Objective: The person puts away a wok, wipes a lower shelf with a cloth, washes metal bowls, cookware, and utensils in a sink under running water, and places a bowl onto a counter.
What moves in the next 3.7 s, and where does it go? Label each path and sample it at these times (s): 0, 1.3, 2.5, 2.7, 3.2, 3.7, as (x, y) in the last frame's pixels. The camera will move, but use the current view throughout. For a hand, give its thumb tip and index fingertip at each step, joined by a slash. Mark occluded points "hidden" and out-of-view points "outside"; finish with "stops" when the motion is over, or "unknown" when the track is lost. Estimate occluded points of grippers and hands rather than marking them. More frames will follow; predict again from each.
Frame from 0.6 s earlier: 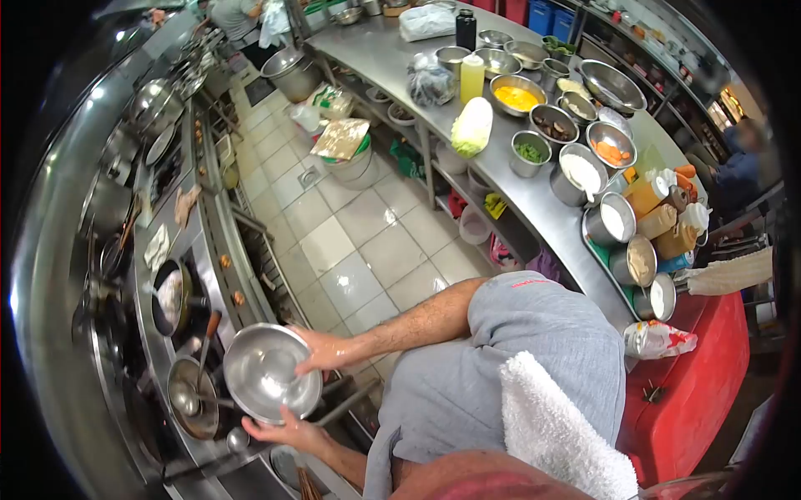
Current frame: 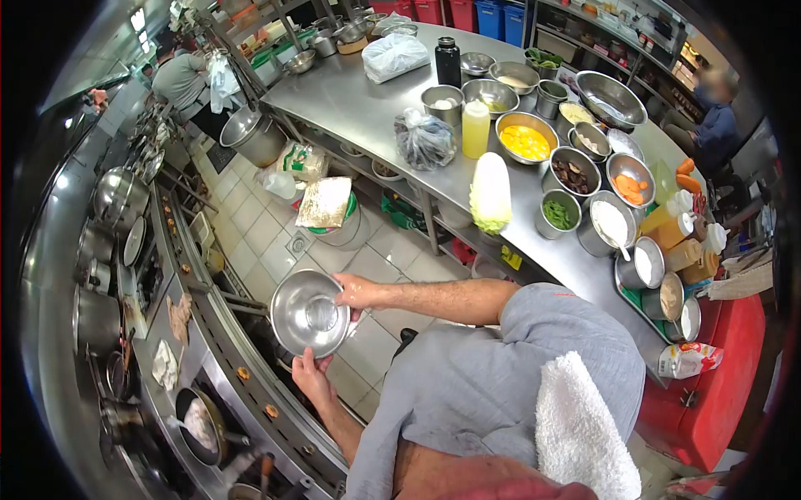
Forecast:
large steel mixing bowl: (309, 312) (350, 78) (404, 48) (404, 48) (404, 48) hidden
small steel bowl: (476, 62) (476, 62) (402, 49) (410, 47) (390, 46) hidden
left hand: (306, 349)/(311, 354) (333, 108)/(332, 113) (370, 79)/(375, 84) (326, 93)/(330, 96) (251, 213)/(254, 211) (255, 332)/(254, 330)
right hand: (335, 301)/(327, 288) (400, 54)/(420, 51) (390, 67)/(402, 67) (400, 62)/(407, 68) (355, 47)/(351, 45) (211, 220)/(207, 223)

